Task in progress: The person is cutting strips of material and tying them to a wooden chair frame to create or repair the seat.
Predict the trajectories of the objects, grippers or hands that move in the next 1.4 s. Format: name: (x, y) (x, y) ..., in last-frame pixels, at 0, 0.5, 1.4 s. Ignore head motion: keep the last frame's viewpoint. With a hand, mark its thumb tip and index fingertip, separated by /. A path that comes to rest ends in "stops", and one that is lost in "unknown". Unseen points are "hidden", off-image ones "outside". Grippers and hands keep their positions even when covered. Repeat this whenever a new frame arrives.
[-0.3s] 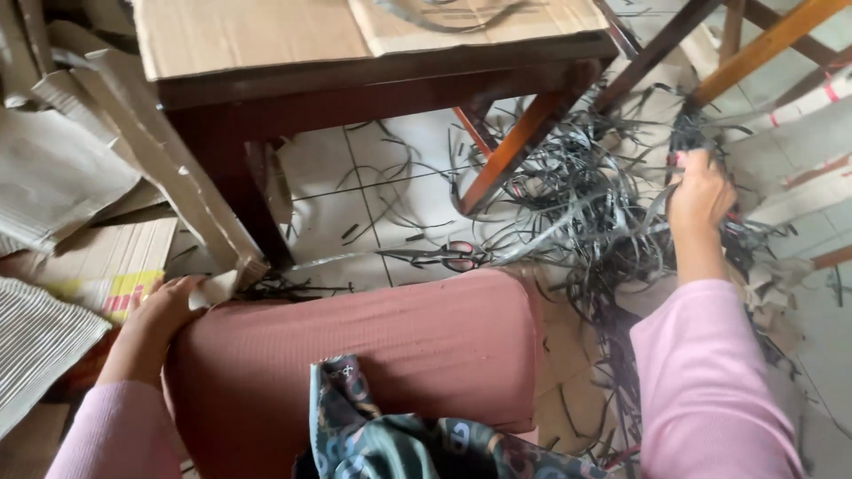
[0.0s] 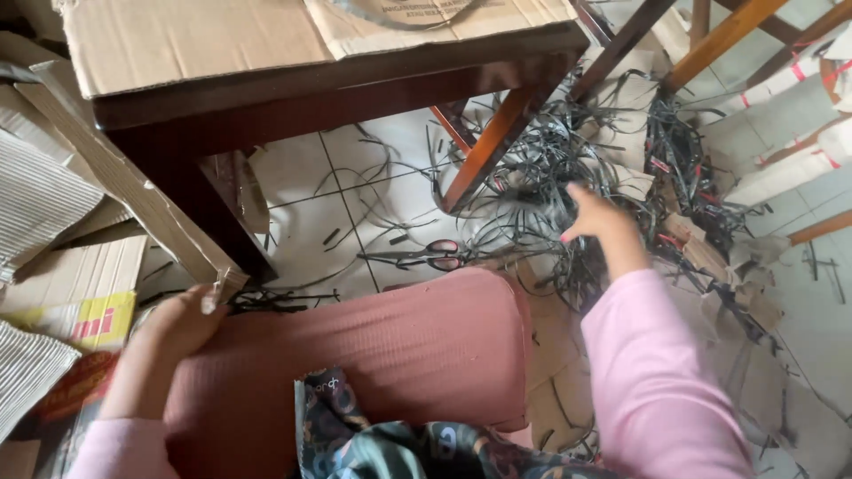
thin grey plastic strip: (317, 279) (347, 261) (404, 226)
left hand: (225, 306)/(214, 290) (276, 295)/(270, 292) (240, 303)/(214, 308)
right hand: (561, 239)/(568, 184) (328, 286)/(317, 269) (457, 200)/(458, 191)

